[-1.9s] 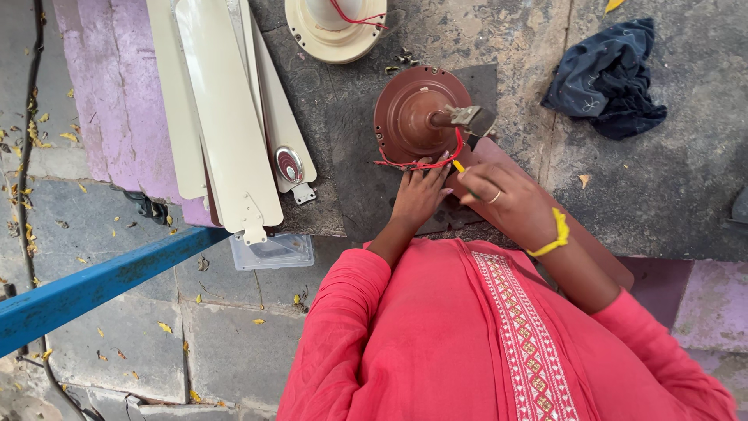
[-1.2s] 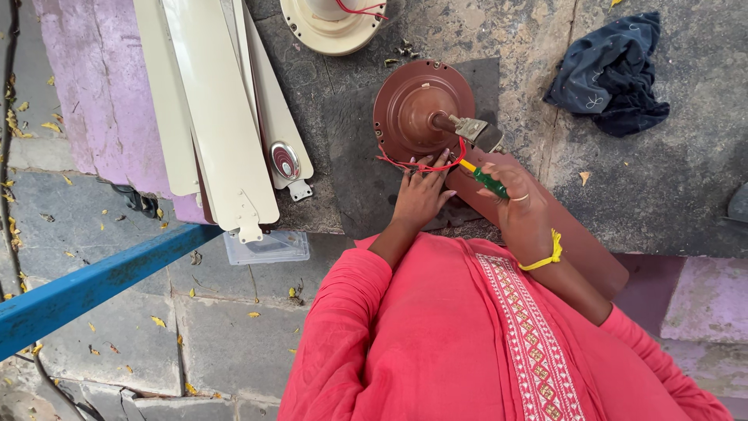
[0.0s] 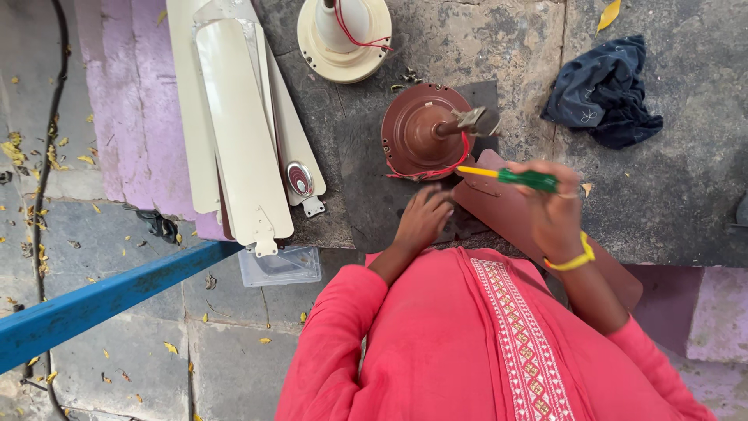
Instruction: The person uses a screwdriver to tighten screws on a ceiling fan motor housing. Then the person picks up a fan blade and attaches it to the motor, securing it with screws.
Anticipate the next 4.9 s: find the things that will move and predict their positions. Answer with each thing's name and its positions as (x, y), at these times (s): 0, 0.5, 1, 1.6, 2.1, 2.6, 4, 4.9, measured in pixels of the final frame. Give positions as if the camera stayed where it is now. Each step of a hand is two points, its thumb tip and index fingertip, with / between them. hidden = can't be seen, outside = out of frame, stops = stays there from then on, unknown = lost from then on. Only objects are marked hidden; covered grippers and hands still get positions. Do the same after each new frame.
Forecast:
green and yellow screwdriver: (508, 177) (503, 227) (511, 241) (514, 229) (525, 218) (542, 208) (511, 209) (511, 209)
brown fan motor with downrod and one blade: (428, 130) (438, 127) (437, 135) (434, 159) (428, 157) (457, 147) (440, 154) (440, 154)
plain cream fan blade: (242, 131) (242, 131) (242, 131) (242, 131) (242, 131) (242, 131) (242, 131) (233, 155)
left hand: (449, 216)/(450, 206) (457, 156)/(461, 111) (448, 131)/(453, 125) (425, 136)/(429, 150) (430, 126)/(431, 124) (486, 124)/(480, 116) (352, 223)/(337, 209) (271, 216)/(264, 218)
right hand: (522, 183)/(536, 168) (512, 235)/(524, 220) (517, 247)/(531, 232) (516, 232)/(530, 223) (530, 221)/(543, 213) (546, 211)/(562, 200) (406, 225)/(412, 222) (301, 216)/(311, 195)

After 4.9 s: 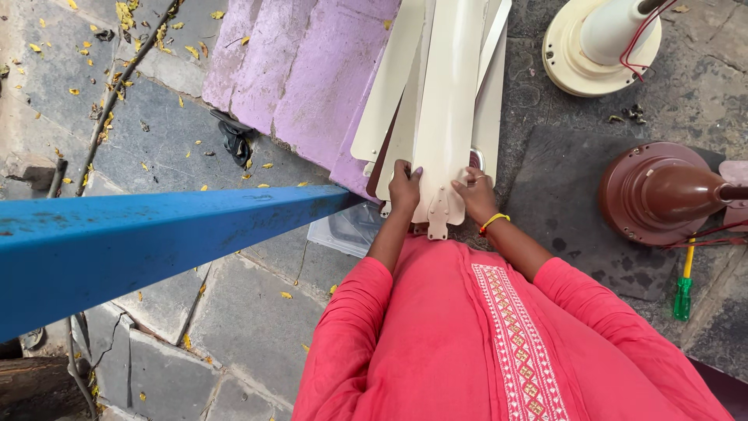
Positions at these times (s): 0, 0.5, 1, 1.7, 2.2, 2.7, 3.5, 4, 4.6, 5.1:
brown fan blade: (380, 158) (380, 158) (380, 158) (380, 158) (380, 158) (380, 158) (380, 158) (417, 105) (397, 121) (488, 159)
plain cream fan blade: (450, 94) (464, 86) (507, 84) (459, 133) (459, 133) (459, 133) hidden hidden hidden hidden
cream fan blade with oval emblem: (491, 94) (421, 84) (427, 82) (510, 86) (504, 87) (506, 83) hidden hidden hidden hidden
cream fan blade with oval emblem: hidden (397, 124) (410, 106) (428, 79) (427, 83) (433, 87) (500, 86) (504, 91) stops
left hand: (420, 171)/(410, 169) (410, 163)/(408, 166) (395, 156)/(395, 159) (458, 164)/(455, 152) (417, 173)/(378, 148) (428, 176)/(392, 163) (484, 182)/(463, 165) (398, 178)/(373, 163) (370, 174)/(369, 175) (397, 201)/(396, 198)
right hand: (452, 184)/(465, 170) (476, 167)/(482, 160) (509, 166)/(519, 159) (505, 172)/(521, 153) (499, 176)/(517, 157) (475, 191)/(485, 173) (501, 193)/(524, 163) (460, 198)/(462, 176) (450, 203)/(447, 190) (487, 205)/(487, 176)

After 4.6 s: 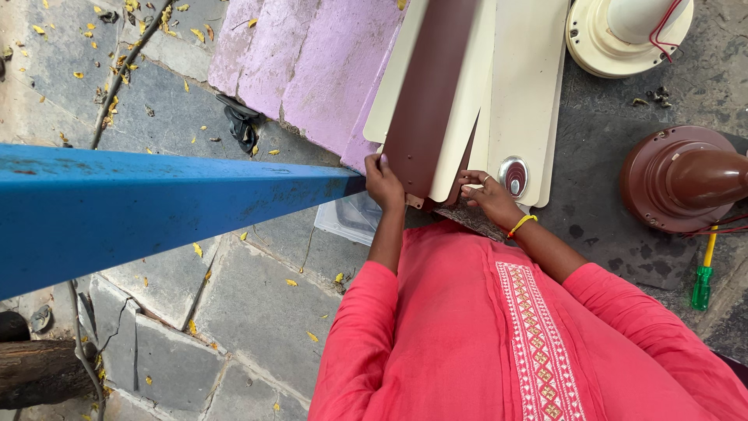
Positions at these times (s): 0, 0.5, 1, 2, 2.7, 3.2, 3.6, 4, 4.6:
brown fan blade: (428, 88) (624, 152) outside outside outside outside outside outside outside
cream fan blade with oval emblem: (526, 80) (526, 80) (526, 80) (526, 80) (519, 40) (487, 30) (474, 23) (464, 37) (464, 37)
left hand: (383, 157)/(382, 159) (412, 185)/(411, 182) (543, 190)/(544, 190) (632, 172)/(638, 154) (502, 132)/(475, 122) (460, 110)/(438, 101) (437, 112)/(419, 94) (544, 147)/(541, 122) (633, 206)/(634, 199)
right hand: (466, 188)/(463, 175) (511, 187)/(510, 157) (672, 236)/(714, 223) (676, 245)/(691, 239) (648, 225)/(663, 225) (613, 226)/(629, 223) (615, 226)/(630, 223) (638, 235)/(651, 236) (669, 294)/(670, 287)

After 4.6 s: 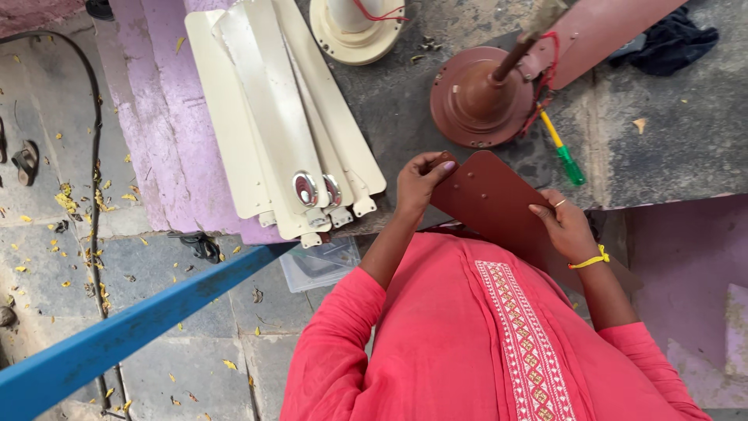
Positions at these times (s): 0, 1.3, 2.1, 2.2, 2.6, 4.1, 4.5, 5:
brown fan blade: (532, 225) (561, 231) (511, 258) (506, 255) (491, 253) (461, 206) (460, 197) (467, 172)
small metal screws: (429, 44) (429, 44) (429, 44) (429, 44) (429, 44) (429, 44) (429, 44) (443, 49)
left hand: (447, 164)/(447, 155) (481, 161)/(474, 150) (477, 194)/(478, 177) (475, 191)/(476, 174) (468, 189)/(462, 174) (409, 141)/(406, 146) (403, 134)/(403, 140) (406, 107)/(401, 114)
right hand: (532, 207)/(533, 199) (558, 222)/(563, 219) (479, 257)/(516, 218) (472, 257)/(511, 217) (458, 255)/(495, 214) (455, 119)/(455, 110) (447, 41)/(447, 30) (447, 45)/(446, 39)

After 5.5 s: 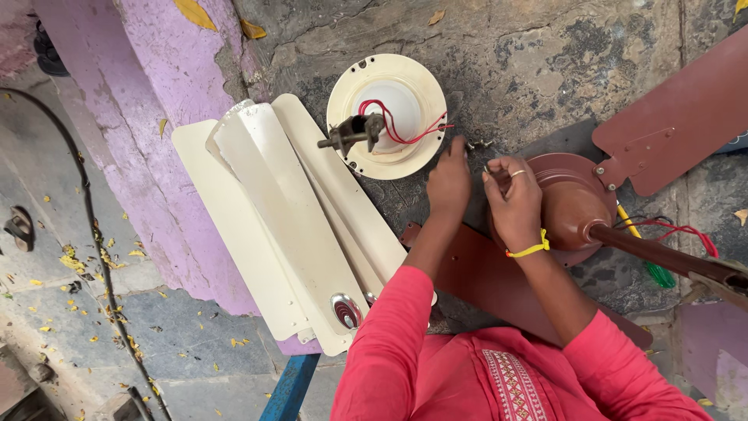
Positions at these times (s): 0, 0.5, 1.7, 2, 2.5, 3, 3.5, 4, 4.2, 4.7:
brown fan blade: (520, 288) (520, 288) (520, 288) (520, 288) (530, 280) (542, 282) (567, 327) (568, 332) (565, 327) (640, 307)
small metal screws: (487, 168) (488, 192) (485, 273) (469, 280) (497, 287) (507, 284) (578, 301) (586, 279) (579, 273) (660, 266)
left hand: (464, 156)/(460, 145) (466, 147)/(460, 144) (478, 287)/(480, 280) (464, 296)/(468, 288) (424, 251)/(397, 237) (429, 243)/(421, 241) (533, 290)/(522, 275) (552, 280)/(549, 254) (544, 276)/(539, 249) (540, 250)/(532, 233)
right hand: (486, 175)/(493, 165) (488, 198)/(493, 186) (492, 292)/(497, 285) (478, 295)/(478, 287) (502, 302)/(504, 298) (513, 297)/(514, 293) (591, 316)/(598, 314) (598, 291)/(605, 289) (595, 289)/(602, 285) (691, 280)/(694, 278)

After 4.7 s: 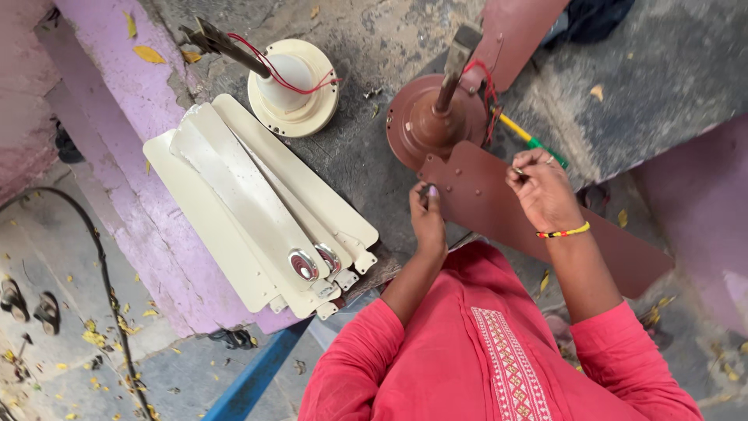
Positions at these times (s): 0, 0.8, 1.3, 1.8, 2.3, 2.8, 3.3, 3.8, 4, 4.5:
brown fan blade: (540, 222) (579, 177) (600, 171) (595, 158) (615, 142) (586, 139) (585, 141) (585, 148) (583, 151) (569, 155)
small metal screws: (515, 171) hidden hidden hidden hidden hidden hidden (504, 131) (504, 121) (491, 117)
left hand: (435, 191)/(429, 182) (455, 126)/(412, 120) (453, 93)/(440, 90) (444, 86)/(433, 84) (451, 91)/(426, 90) (484, 155)/(491, 128) (493, 159)/(502, 134) stops
right hand: (530, 169)/(527, 165) (532, 122)/(546, 128) (540, 131)/(538, 132) (535, 115)/(538, 117) (539, 108)/(551, 113) (530, 112)/(542, 115) (530, 102)/(532, 100) (509, 128)/(509, 121) (505, 119)/(511, 111) (498, 114)/(497, 107)

